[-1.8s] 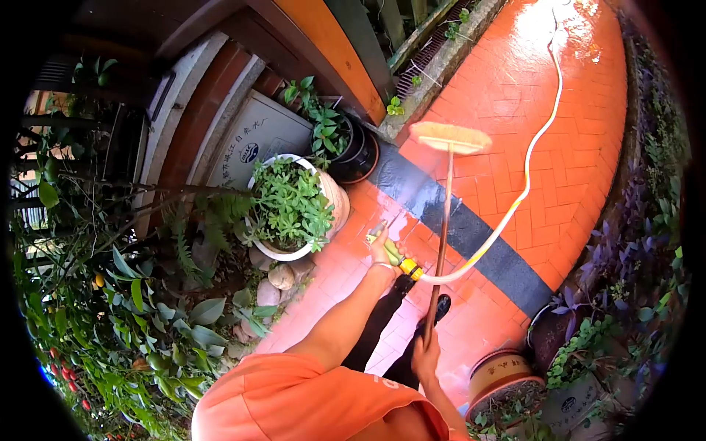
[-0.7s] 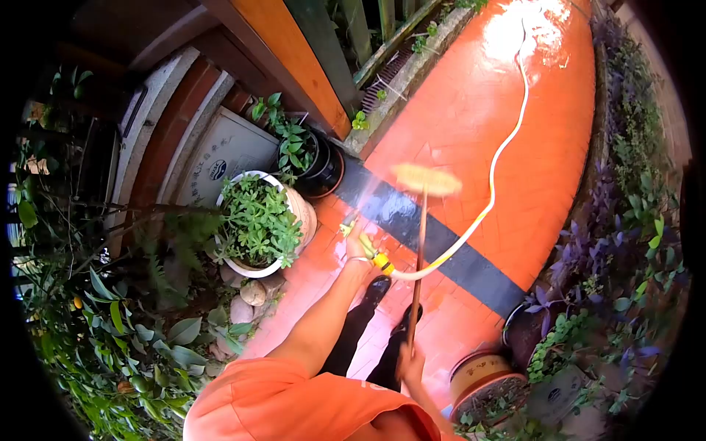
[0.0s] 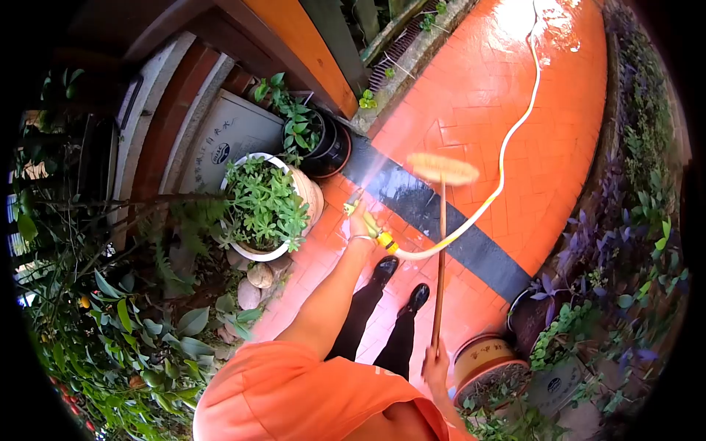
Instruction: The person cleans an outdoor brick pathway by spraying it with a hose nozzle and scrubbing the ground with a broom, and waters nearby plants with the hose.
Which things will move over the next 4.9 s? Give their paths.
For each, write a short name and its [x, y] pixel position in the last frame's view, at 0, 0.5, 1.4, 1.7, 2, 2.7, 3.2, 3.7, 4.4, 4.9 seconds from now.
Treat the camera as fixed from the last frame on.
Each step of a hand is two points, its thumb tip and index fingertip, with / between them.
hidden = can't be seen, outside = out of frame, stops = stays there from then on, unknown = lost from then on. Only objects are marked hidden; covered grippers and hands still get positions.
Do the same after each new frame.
long-handled scrub broom: [442, 226] [430, 241] [549, 213] [536, 242] [559, 224] [543, 176] [508, 52] [490, 52] [496, 47] [495, 100]
garden hose with spray nozzle: [356, 209] [399, 199] [415, 168] [419, 150] [423, 141] [426, 118] [417, 118] [428, 103] [447, 108] [439, 119]
left hand: [360, 197]/[372, 213] [404, 190]/[409, 212] [427, 175]/[419, 187] [434, 156]/[419, 171] [437, 145]/[423, 160] [435, 121]/[423, 130] [425, 121]/[416, 131] [435, 106]/[426, 113] [449, 113]/[441, 116] [444, 123]/[438, 129]
right hand: [430, 347]/[436, 337] [416, 365]/[428, 353] [527, 295]/[531, 286] [515, 336]/[519, 325] [550, 310]/[550, 300] [557, 312]/[557, 300] [526, 118]/[523, 110] [504, 110]/[503, 108] [522, 102]/[523, 102] [529, 180]/[527, 167]

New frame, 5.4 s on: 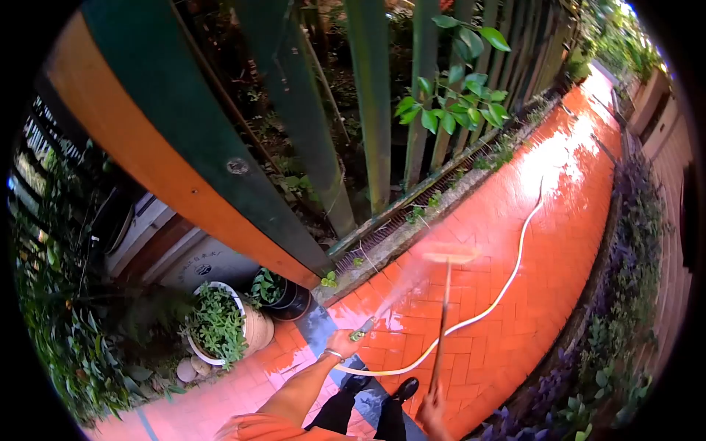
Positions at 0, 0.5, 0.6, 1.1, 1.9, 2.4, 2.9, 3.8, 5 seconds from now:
long-handled scrub broom: [446, 303] [481, 256] [484, 270] [475, 310] [484, 316] [478, 297] [480, 274] [461, 259] [466, 250]
garden hose with spray nozzle: [361, 332] [375, 333] [376, 332] [401, 320] [415, 249] [397, 154] [400, 143] [399, 158] [403, 159]
left hand: [365, 337]/[357, 338] [380, 340]/[372, 339] [380, 337]/[372, 337] [410, 329]/[397, 327] [427, 256]/[419, 268] [406, 155]/[395, 172] [403, 134]/[406, 149] [410, 148]/[401, 155] [405, 142]/[408, 153]
right hand: [426, 393]/[438, 377] [465, 306]/[466, 299] [461, 340]/[467, 328] [449, 393]/[458, 381] [481, 378]/[484, 371] [473, 369]/[476, 359] [468, 350]/[472, 342] [471, 310]/[472, 305] [457, 290]/[457, 287]

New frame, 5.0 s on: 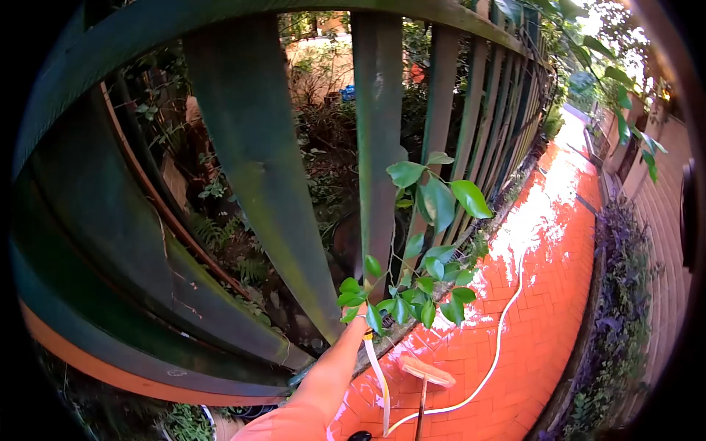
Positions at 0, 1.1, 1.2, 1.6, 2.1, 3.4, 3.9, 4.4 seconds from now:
long-handled scrub broom: [424, 395] [430, 398] [429, 399] [428, 402] [430, 410] [456, 411] [415, 424] outside
garden hose with spray nozzle: [360, 306] [359, 303] [359, 301] [357, 294] [359, 312] outside outside outside

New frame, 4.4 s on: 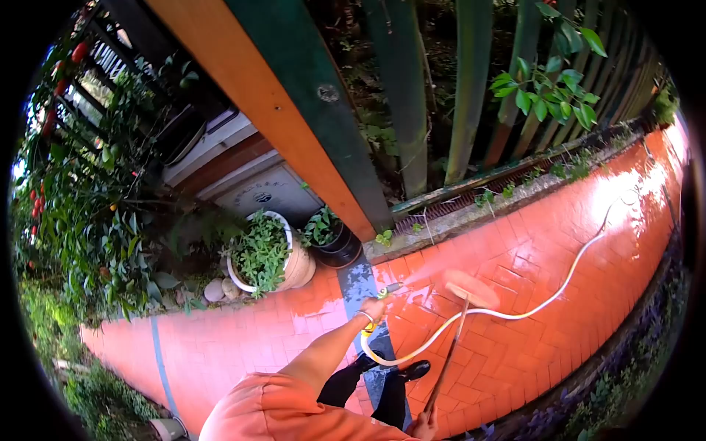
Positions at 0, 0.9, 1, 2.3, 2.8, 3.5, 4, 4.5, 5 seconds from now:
long-handled scrub broom: [459, 331] [480, 293] [512, 262] [452, 318] [499, 299] [489, 295] [522, 252] [485, 291] [499, 311]
garden hose with spray nozzle: [385, 292] [381, 292] [388, 293] [394, 303] [394, 305] [390, 302] [394, 302] [397, 303] [390, 308]
left hand: [394, 296]/[385, 310] [389, 298]/[380, 307] [396, 299]/[387, 309] [400, 308]/[387, 319] [403, 310]/[390, 319] [401, 305]/[387, 317] [401, 309]/[386, 317] [403, 309]/[389, 318] [396, 315]/[386, 322]
right hand: [432, 406]/[443, 398] [449, 356]/[453, 350] [482, 308]/[487, 302] [432, 376]/[432, 378] [465, 370]/[467, 363] [459, 362]/[454, 363] [501, 294]/[498, 298] [446, 356]/[450, 350] [448, 385]/[456, 377]

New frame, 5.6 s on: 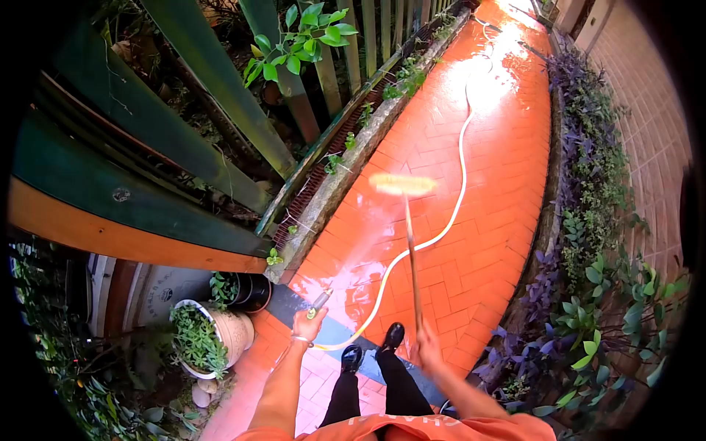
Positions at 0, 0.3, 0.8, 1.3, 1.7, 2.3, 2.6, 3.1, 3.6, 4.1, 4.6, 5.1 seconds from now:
long-handled scrub broom: [410, 237] [412, 227] [419, 259] [462, 243] [439, 335] [416, 356] [431, 286] [426, 348] [491, 270] [503, 260] [483, 334] [533, 278]
garden hose with spray nozzle: [316, 308] [333, 288] [340, 251] [296, 292] [314, 333] [322, 334] [345, 336] [337, 328] [362, 313] [398, 313] [396, 313] [395, 304]
left hand: [326, 309]/[321, 321] [343, 292]/[333, 302] [349, 254]/[339, 270] [306, 297]/[298, 309] [319, 339]/[308, 337] [322, 340]/[314, 340] [342, 342]/[334, 342] [338, 334]/[330, 333] [365, 319]/[354, 318] [400, 320]/[388, 318] [401, 320]/[390, 318] [400, 312]/[390, 313]
right hand: [418, 325]/[418, 313] [419, 286]/[415, 289] [421, 331]/[417, 324] [469, 344]/[470, 332] [434, 405]/[430, 405] [421, 431]/[421, 424] [433, 355]/[429, 357] [422, 425]/[422, 417] [479, 365]/[481, 355] [489, 331]/[486, 326] [467, 417]/[466, 411] [515, 364]/[516, 355]

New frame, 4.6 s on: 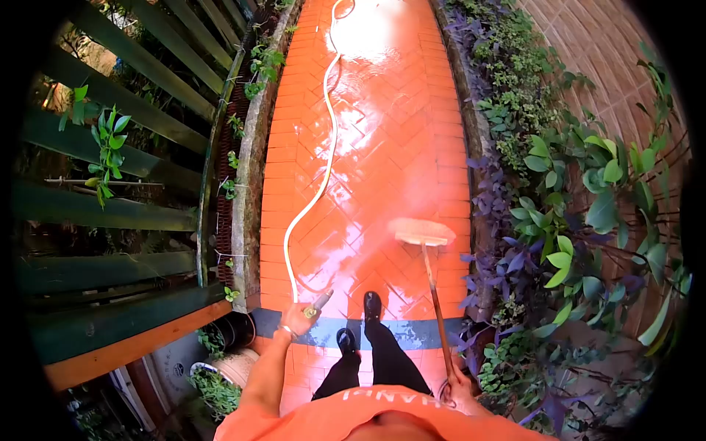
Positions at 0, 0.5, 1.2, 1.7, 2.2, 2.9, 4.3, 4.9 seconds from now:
long-handled scrub broom: [431, 281] [454, 204] [450, 184] [422, 212] [366, 292] [330, 293] [444, 261] [429, 212]
garden hose with spray nozzle: [313, 309] [306, 302] [294, 293] [299, 311] [301, 346] [282, 356] [307, 327] [279, 257]
left hand: [319, 314]/[312, 315] [313, 308]/[307, 311] [302, 297]/[295, 300] [304, 319]/[299, 321] [299, 353]/[295, 350] [283, 360]/[279, 357] [307, 335]/[299, 332] [282, 262]/[278, 265]
right hand: [451, 370]/[449, 364] [473, 306]/[473, 294] [473, 283]/[469, 275] [435, 300]/[436, 288] [386, 364]/[387, 353] [369, 371]/[372, 358] [444, 344]/[448, 330] [453, 292]/[451, 293]

